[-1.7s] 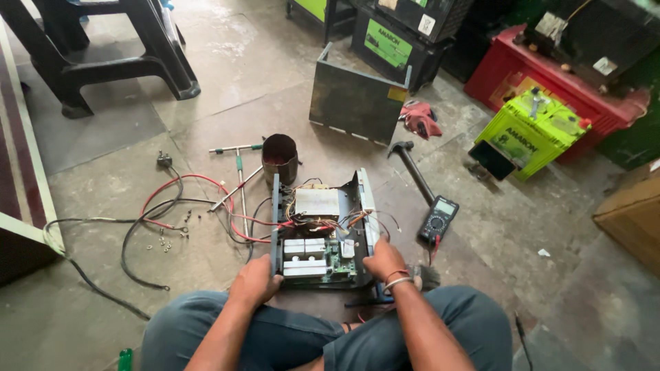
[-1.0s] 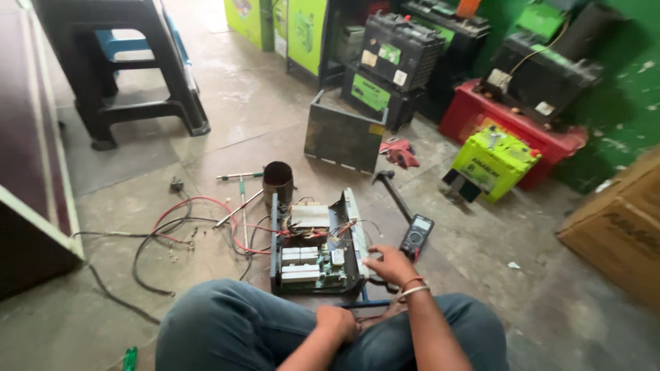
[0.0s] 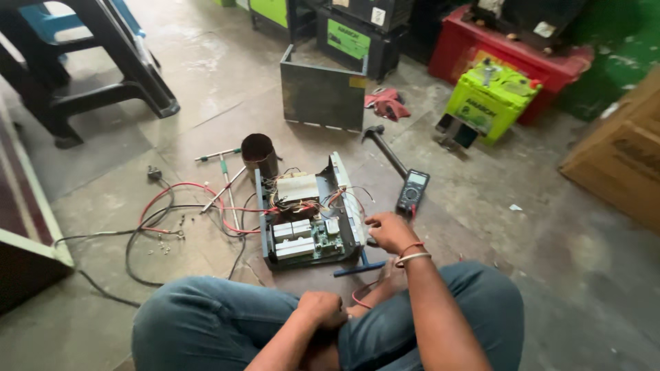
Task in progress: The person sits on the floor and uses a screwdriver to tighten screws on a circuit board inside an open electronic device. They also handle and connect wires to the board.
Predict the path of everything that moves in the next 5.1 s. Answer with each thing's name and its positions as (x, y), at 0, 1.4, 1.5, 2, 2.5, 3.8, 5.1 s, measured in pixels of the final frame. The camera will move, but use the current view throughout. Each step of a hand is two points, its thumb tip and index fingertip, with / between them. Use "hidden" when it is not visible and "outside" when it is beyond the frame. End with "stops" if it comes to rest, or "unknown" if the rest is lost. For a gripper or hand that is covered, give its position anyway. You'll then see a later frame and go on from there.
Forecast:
left hand: (349, 317)/(336, 311) (286, 222)/(291, 223) (282, 228)/(285, 231) (316, 240)/(313, 236) (330, 241)/(330, 237) (284, 216)/(292, 236) (271, 211)/(272, 202)
right hand: (372, 231)/(367, 222) (325, 236)/(323, 227) (327, 231)/(326, 224) (331, 222)/(327, 217) (321, 222)/(314, 214) (302, 227)/(293, 210) (309, 211)/(307, 203)

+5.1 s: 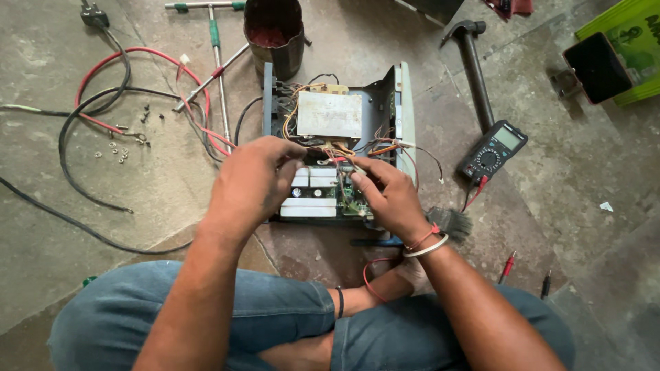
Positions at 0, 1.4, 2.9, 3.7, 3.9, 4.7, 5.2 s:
bundle of thin multicolored wires with connectors: (332, 157) (271, 121) (301, 146) (271, 143) (268, 133) (268, 133) (272, 128)
long thick red battery cable: (190, 71) (190, 71) (190, 71) (190, 71) (188, 69) (178, 49) (177, 59)
thin red wire with white connector: (196, 124) (196, 124) (196, 124) (196, 124) (196, 124) (134, 177) (180, 192)
left hand: (295, 167)/(298, 150) (265, 115)/(261, 132) (307, 149)/(297, 127) (290, 131)/(271, 125) (292, 168)/(272, 160) (228, 160)/(218, 163) (253, 149)/(250, 128)
right hand: (353, 179)/(351, 160) (352, 192)/(335, 156) (332, 163)/(323, 126) (328, 170)/(313, 149) (327, 165)/(312, 146) (288, 170)/(276, 142) (316, 224)/(302, 191)

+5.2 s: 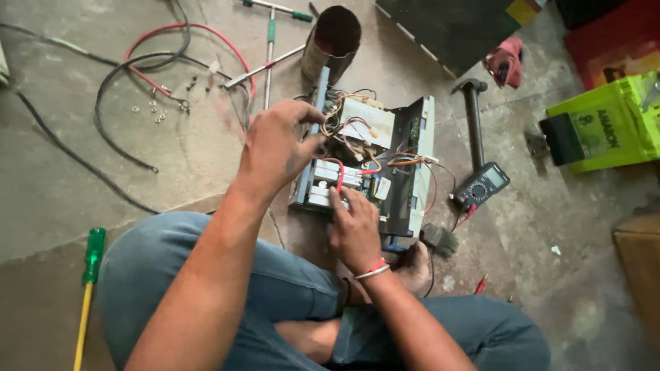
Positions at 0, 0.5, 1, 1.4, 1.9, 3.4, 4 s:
bundle of thin multicolored wires with connectors: (343, 127) (361, 149) stops
long thick red battery cable: (234, 49) (248, 61) (251, 67) (254, 74) (250, 74) (246, 75) (241, 62)
left hand: (320, 140)/(322, 122) (336, 178)/(354, 144) (311, 187)/(338, 165) (303, 201)/(327, 173) (314, 192)/(330, 169) (325, 152)/(299, 135) (325, 153)/(294, 134)
right hand: (336, 223)/(333, 190) (321, 222)/(326, 200) (327, 219)/(334, 191) (327, 221)/(336, 192) (332, 217)/(337, 190) (321, 205)/(327, 170) (322, 216)/(329, 178)

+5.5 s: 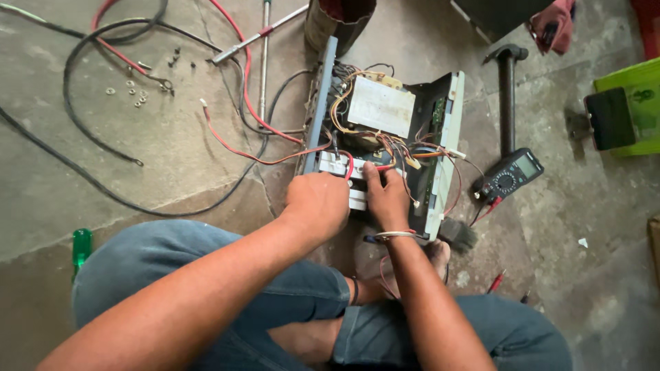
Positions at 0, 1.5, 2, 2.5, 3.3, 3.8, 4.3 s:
long thick red battery cable: (243, 41) (236, 30) stops
short red lead with ring terminal: (384, 168) (384, 168) (384, 168) (384, 168) (384, 180) (375, 170) (369, 167)
small metal fastener: hidden hidden (324, 200) (357, 217) (367, 178) hidden hidden
left hand: (336, 202)/(332, 200) (120, 70)/(117, 61) (316, 207)/(316, 192) (361, 225)/(353, 216) (366, 197)/(370, 180) (363, 195)/(366, 177) (358, 198)/(360, 180)
right hand: (368, 163)/(372, 175) (329, 262)/(327, 230) (356, 223)/(351, 213) (359, 224)/(351, 215) (383, 187)/(384, 182) (377, 176)/(375, 171) (369, 172)/(371, 167)

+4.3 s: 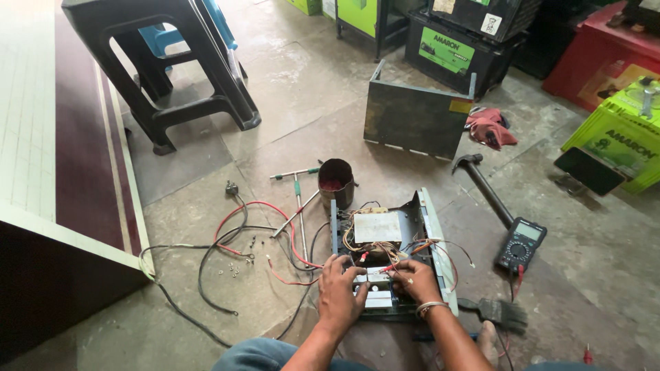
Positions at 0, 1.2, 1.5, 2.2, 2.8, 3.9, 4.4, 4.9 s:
small metal fastener: hidden hidden hidden hidden (244, 262) (360, 273) stops
left hand: (366, 285)/(362, 272) (263, 248)/(259, 242) (215, 273)/(210, 280) (228, 278)/(224, 269) (244, 261)/(241, 257) (360, 281)/(361, 273) (359, 276)/(358, 269) (358, 274)/(356, 269)
right hand: (391, 272)/(392, 268) (383, 281)/(389, 279) (380, 280)/(386, 276) (373, 280)/(380, 278) (369, 279)/(376, 276) (428, 297)/(434, 280) (429, 290)/(436, 274) (430, 290)/(437, 273)

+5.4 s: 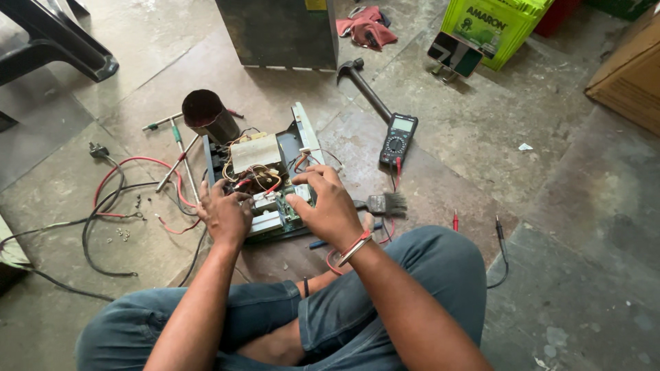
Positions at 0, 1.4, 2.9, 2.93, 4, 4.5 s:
left hand: (250, 205)/(250, 198) (236, 197)/(231, 191) (255, 198)/(239, 193) (255, 198)/(240, 193) (250, 205)/(243, 193) (232, 199)/(239, 198)
right hand: (290, 199)/(297, 181) (291, 199)/(298, 180) (291, 199)/(297, 180) (291, 199)/(297, 180) (287, 223)/(285, 208) (267, 235)/(266, 207)

